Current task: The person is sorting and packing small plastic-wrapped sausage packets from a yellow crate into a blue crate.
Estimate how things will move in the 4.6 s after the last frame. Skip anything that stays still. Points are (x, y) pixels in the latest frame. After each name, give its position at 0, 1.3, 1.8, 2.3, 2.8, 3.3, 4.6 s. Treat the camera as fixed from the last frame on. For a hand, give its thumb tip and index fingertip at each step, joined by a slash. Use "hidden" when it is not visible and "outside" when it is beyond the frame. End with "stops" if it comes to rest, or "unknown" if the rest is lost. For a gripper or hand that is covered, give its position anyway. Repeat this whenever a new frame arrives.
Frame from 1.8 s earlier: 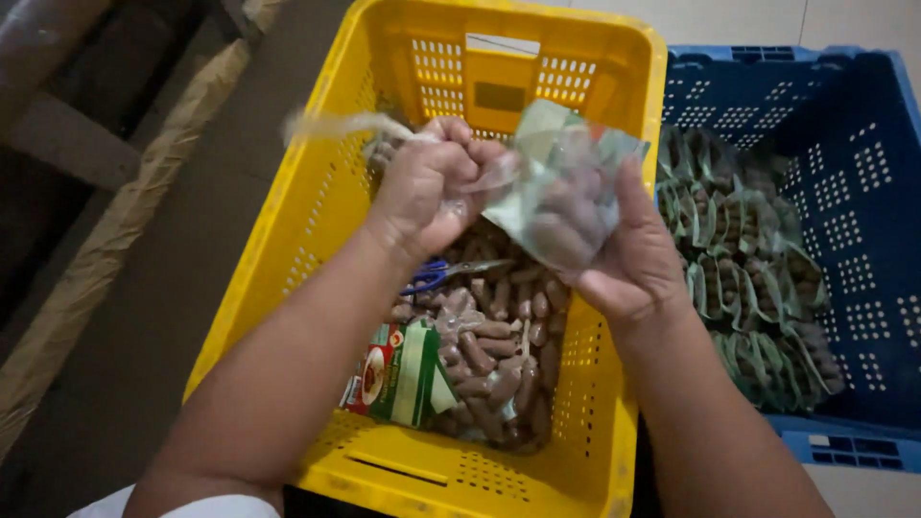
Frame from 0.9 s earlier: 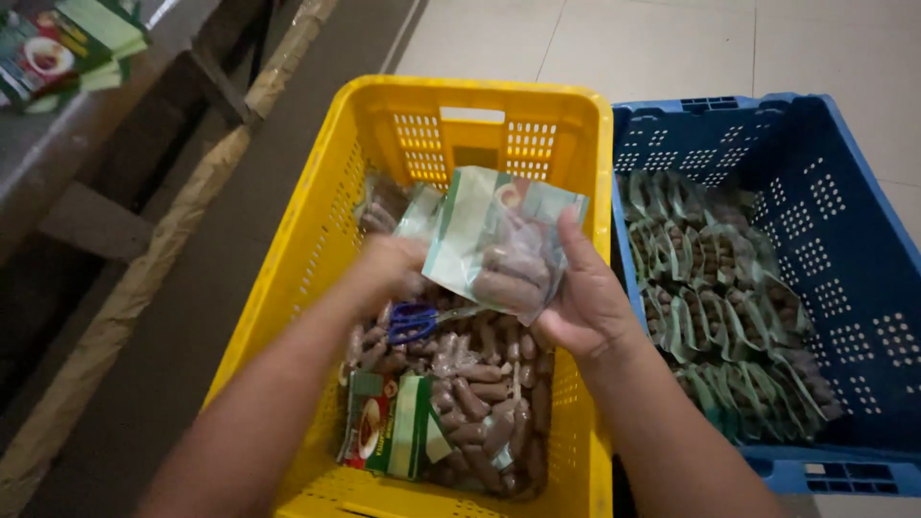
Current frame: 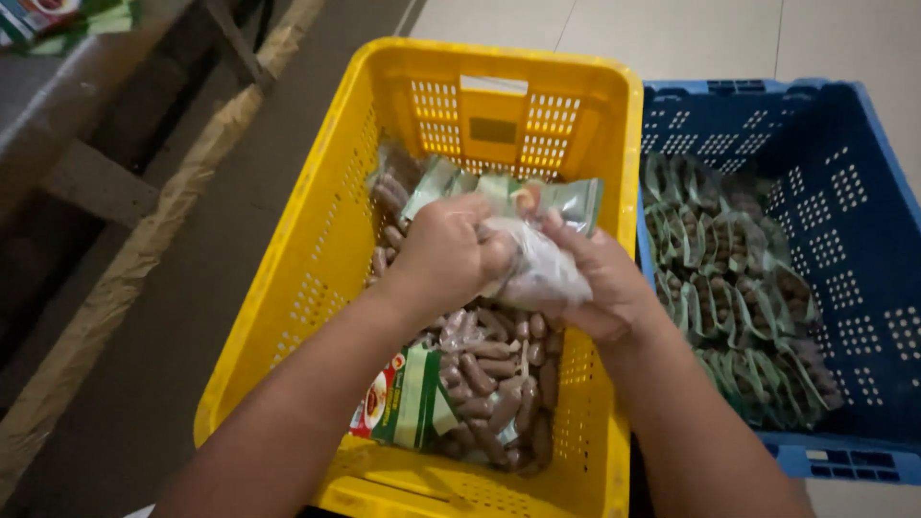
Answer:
green and clear sausage pouch: (544, 248) (527, 222) (520, 234) (550, 236) (566, 206) (546, 202) (528, 233)
bunch of clear casing scraps: (504, 245) hidden (437, 202) (517, 222) hidden hidden (426, 139)
left hand: (518, 245)/(494, 248) (436, 255)/(433, 270) (461, 248)/(448, 230) (537, 244)/(518, 245) (495, 276)/(496, 278) (497, 351)/(485, 335) (506, 177)/(477, 183)
right hand: (544, 214)/(527, 217) (611, 175)/(538, 168) (582, 198)/(523, 201) (549, 214)/(536, 208) (592, 184)/(572, 188) (594, 174)/(564, 186) (559, 190)/(540, 203)

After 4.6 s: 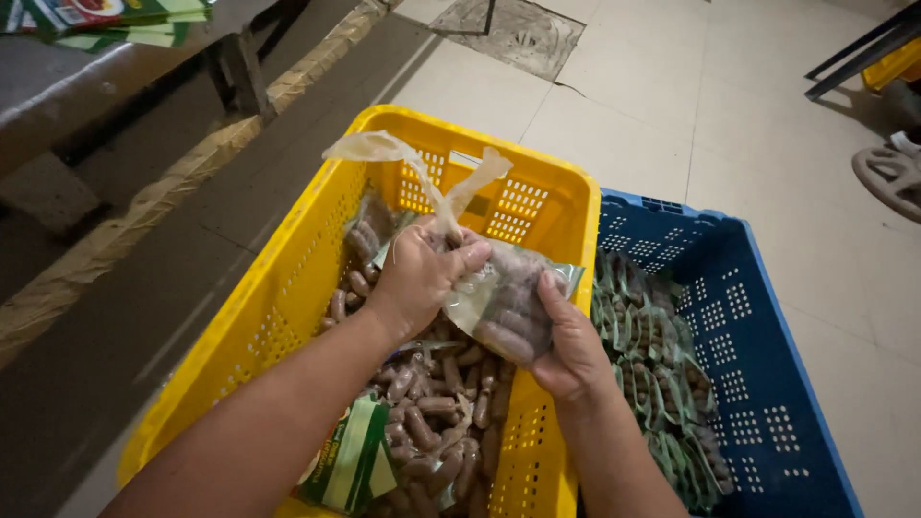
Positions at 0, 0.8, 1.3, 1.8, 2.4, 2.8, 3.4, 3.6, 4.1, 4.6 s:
green and clear sausage pouch: (511, 299) (524, 304) (525, 301) (544, 308) (526, 314) (529, 309) (531, 307) (525, 303) (568, 287) (424, 194)
bunch of clear casing scraps: (436, 201) (416, 237) (487, 197) (401, 256) outside hidden hidden hidden hidden hidden
left hand: (501, 248)/(473, 248) (510, 285)/(499, 280) (529, 274)/(527, 267) (453, 298)/(470, 285) outside outside (508, 330)/(482, 308) (494, 297)/(481, 299) (569, 260)/(556, 270) (417, 159)/(399, 160)
right hand: (543, 267)/(522, 274) (537, 269)/(515, 273) (537, 283)/(523, 284) (561, 283)/(545, 281) (583, 272)/(530, 256) (580, 264)/(548, 263) (575, 265)/(535, 267) (579, 260)/(527, 263) (619, 268)/(542, 252) (611, 267)/(564, 262)

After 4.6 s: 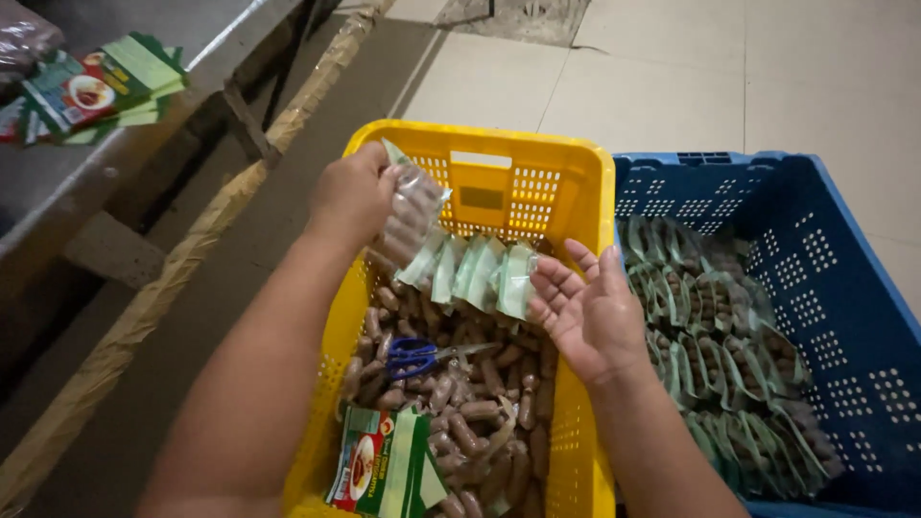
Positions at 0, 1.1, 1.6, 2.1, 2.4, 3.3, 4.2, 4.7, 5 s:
green and clear sausage pouch: (407, 209) (385, 246) stops
green and clear printed pouch: (380, 460) (385, 461) (426, 396) (505, 308) (507, 285) (493, 295) (520, 329) (523, 329) (523, 317)
left hand: (401, 173)/(386, 178) (403, 439)/(398, 410) (440, 357)/(426, 355) (509, 298)/(484, 278) (519, 317)/(496, 286) (477, 263)/(472, 272) (456, 277)/(453, 258) (500, 317)/(505, 324) (499, 326)/(495, 317)
right hand: (619, 248)/(570, 250) (550, 265)/(539, 259) (467, 376)/(458, 337) (503, 296)/(505, 311) (506, 290)/(511, 311) (531, 275)/(535, 262) (539, 279)/(524, 258) (534, 277)/(521, 264) (532, 285)/(531, 253)

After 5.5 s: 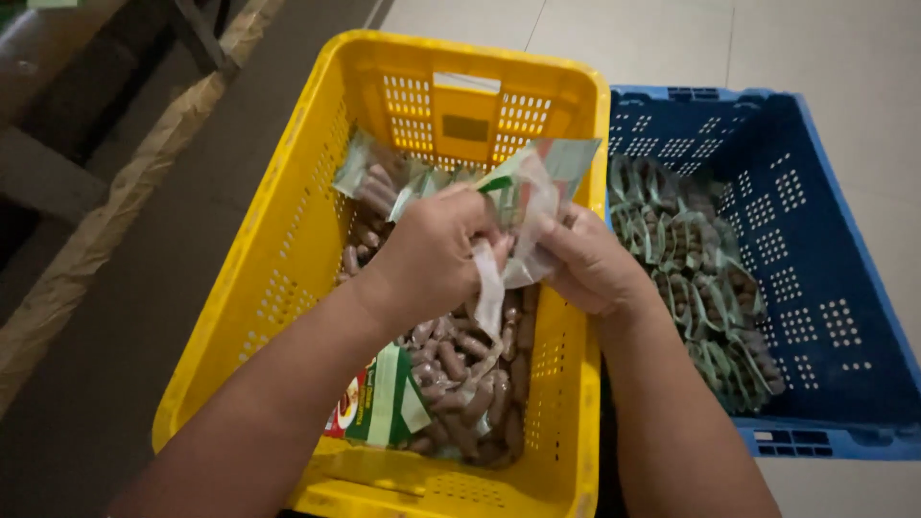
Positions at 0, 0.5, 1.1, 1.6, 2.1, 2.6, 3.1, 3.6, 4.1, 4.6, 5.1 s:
green and clear printed pouch: (535, 199) (520, 193) (550, 161) (549, 182) (505, 198) (530, 208) (540, 177) (539, 181) (497, 212) (531, 217) (547, 198)
bunch of clear casing strips: (489, 285) (373, 151) (384, 206) (392, 247) (457, 255) (492, 178) (465, 206) (441, 232) (418, 256) (492, 192) (476, 150)
small brown sausage: hidden hidden (539, 225) (541, 239) (523, 257) (542, 258) (547, 246) (544, 243) (511, 269) hidden hidden
small brown sausage: hidden hidden hidden (390, 176) (493, 229) (524, 224) (556, 218) (551, 217) (513, 241) hidden hidden
small brown sausage: hidden hidden hidden hidden hidden hidden hidden (495, 275) (443, 216) hidden hidden
left hand: (512, 241)/(490, 243) (445, 212)/(414, 210) (490, 318)/(479, 323) (404, 209)/(401, 211) (445, 248)/(445, 249) (507, 198)/(508, 202) (521, 313)/(497, 325) (491, 294)/(489, 287) (423, 248)/(432, 233) (496, 226)/(510, 217) (507, 199)/(493, 137)
right hand: (523, 212)/(522, 214) (529, 203)/(539, 207) (560, 192)/(556, 190) (591, 167)/(559, 170) (552, 190)/(529, 200) (541, 197)/(537, 198) (621, 167)/(553, 156) (613, 165)/(551, 153) (542, 188)/(505, 196) (549, 191)/(525, 195) (605, 168)/(535, 165)

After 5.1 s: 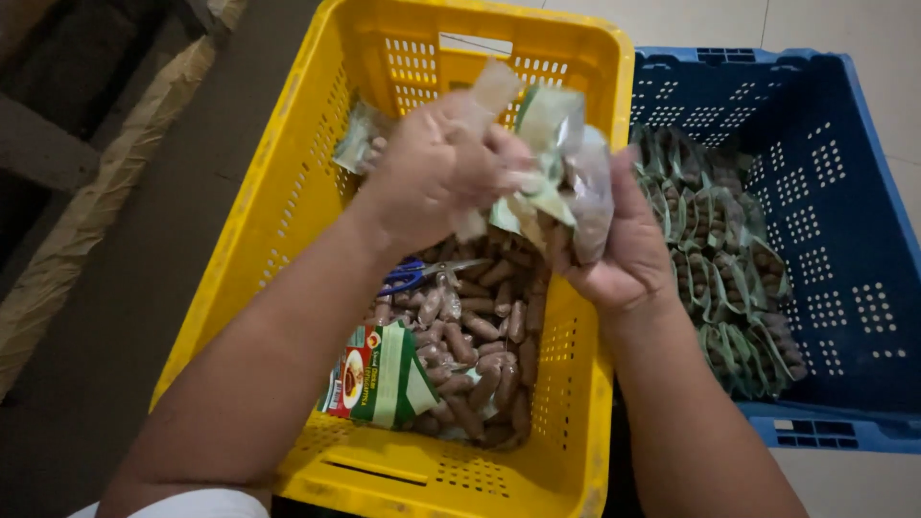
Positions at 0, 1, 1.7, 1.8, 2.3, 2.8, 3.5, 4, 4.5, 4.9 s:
green and clear printed pouch: (561, 176) (551, 170) (526, 192) (519, 196) (511, 217) (551, 208) (574, 178) (556, 165) (581, 167) (544, 194)
bunch of clear casing strips: (482, 122) (472, 256) (389, 157) (400, 155) (430, 175) (521, 156) (475, 89) (431, 175) (395, 244) (400, 216)
small brown sausage: hidden (562, 232) (537, 247) hidden hidden hidden hidden (562, 235) (576, 237) (550, 257)
small brown sausage: hidden (569, 204) (542, 220) hidden hidden hidden hidden (573, 206) (592, 210) (559, 229)
small brown sausage: hidden (578, 177) (549, 190) hidden hidden hidden hidden (587, 178) (608, 182) (569, 200)
small brown sausage: hidden hidden (434, 176) (449, 178) (484, 181) hidden hidden (603, 151) (626, 149) (579, 169)
left hand: (516, 178)/(502, 106) (486, 254)/(481, 262) (427, 156)/(417, 144) (445, 165)/(425, 158) (464, 179)/(441, 173) (526, 187)/(504, 201) (501, 130)/(518, 119) (516, 306)/(498, 306) (438, 210)/(459, 190) (435, 199)/(432, 173)
right hand: (627, 142)/(549, 139) (646, 132)/(561, 122) (615, 140)/(536, 154) (569, 168)/(526, 170) (524, 205)/(516, 187) (576, 155)/(539, 169) (637, 152)/(573, 127) (648, 143)/(577, 131) (707, 134)/(604, 116) (651, 126)/(575, 150)

